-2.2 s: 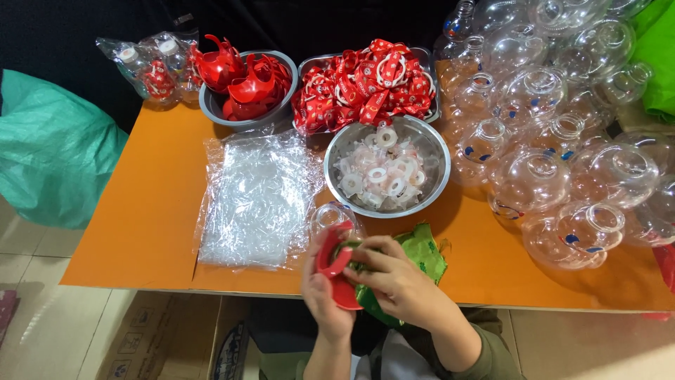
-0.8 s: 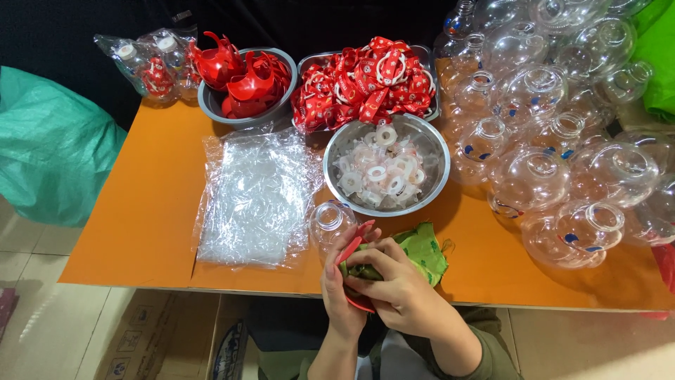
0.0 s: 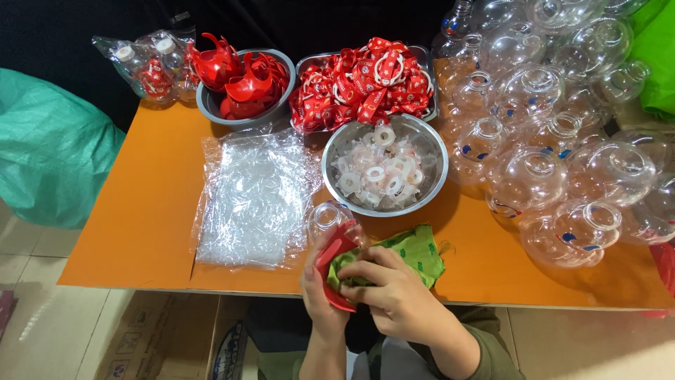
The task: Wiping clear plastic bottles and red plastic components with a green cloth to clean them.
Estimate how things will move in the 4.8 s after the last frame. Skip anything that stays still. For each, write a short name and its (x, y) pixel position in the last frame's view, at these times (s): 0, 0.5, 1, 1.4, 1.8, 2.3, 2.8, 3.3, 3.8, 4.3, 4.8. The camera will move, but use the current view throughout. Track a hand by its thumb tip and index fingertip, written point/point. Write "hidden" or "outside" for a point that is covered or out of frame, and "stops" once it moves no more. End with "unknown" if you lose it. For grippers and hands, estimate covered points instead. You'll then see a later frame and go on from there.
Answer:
red plastic shell: (333, 264) (335, 262) (349, 275) (341, 267) (330, 253) (355, 250) (352, 237) (359, 254) (388, 279) (367, 260) (353, 251)
green cloth: (404, 260) (400, 260) (415, 258) (409, 257) (398, 264) (386, 289) (401, 259) (402, 265) (409, 269) (405, 254) (405, 256)
left hand: (313, 267)/(340, 228) (308, 269)/(339, 232) (326, 264)/(349, 231) (321, 263)/(340, 231) (308, 270)/(314, 225) (326, 263)/(322, 240) (346, 276)/(338, 252) (352, 283)/(369, 271) (369, 289)/(384, 295) (354, 273)/(370, 276) (347, 276)/(360, 260)
right hand: (362, 289)/(345, 295) (354, 296)/(335, 304) (371, 264)/(352, 256) (353, 280)/(340, 274) (345, 312)/(323, 283) (394, 267)/(396, 249) (377, 291)/(380, 279) (392, 288)/(390, 274) (425, 254)/(412, 238) (396, 261)/(397, 251) (386, 278)/(385, 269)

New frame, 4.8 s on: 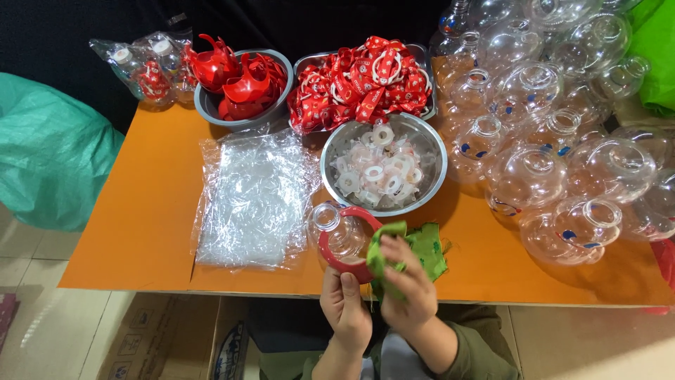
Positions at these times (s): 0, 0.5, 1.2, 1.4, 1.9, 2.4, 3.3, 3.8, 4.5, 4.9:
red plastic shell: (352, 251) (351, 235) (345, 241) (324, 252) (283, 274) (310, 278) (395, 269) (388, 270) (354, 284) (349, 286)
green cloth: (405, 255) (400, 262) (401, 255) (398, 248) (412, 248) (425, 219) stops
left hand: (347, 277)/(359, 260) (344, 293)/(359, 244) (323, 269)/(327, 237) (294, 286)/(293, 256) (240, 290)/(257, 283) (276, 290)/(299, 293) (345, 248)/(300, 212) (367, 242)/(304, 223) (337, 274)/(344, 284) (327, 267)/(338, 266)
right hand: (386, 278)/(385, 269) (370, 294)/(369, 281) (380, 289)/(366, 284) (393, 262)/(378, 263) (417, 284)/(383, 260) (421, 258)/(399, 230) (422, 235)/(411, 257) (406, 237)/(400, 257) (358, 260)/(373, 277) (356, 256)/(366, 267)

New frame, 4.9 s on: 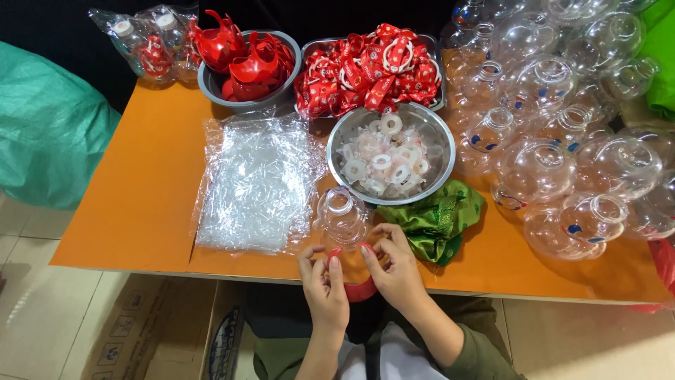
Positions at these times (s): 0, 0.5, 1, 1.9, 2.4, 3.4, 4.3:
red plastic shell: (354, 279) (351, 268) (351, 263) (349, 263) (350, 261) (350, 253) (348, 242)
left hand: (333, 259)/(344, 259) (331, 245)/(342, 248) (330, 239)/(332, 232) (330, 241)/(329, 233) (327, 237)/(330, 236) (323, 236)/(331, 250) (328, 242)/(324, 234)
right hand: (363, 249)/(372, 261) (360, 237)/(371, 250) (360, 230)/(366, 241) (361, 233)/(365, 238) (369, 227)/(368, 242) (370, 214)/(367, 233) (370, 217)/(369, 235)

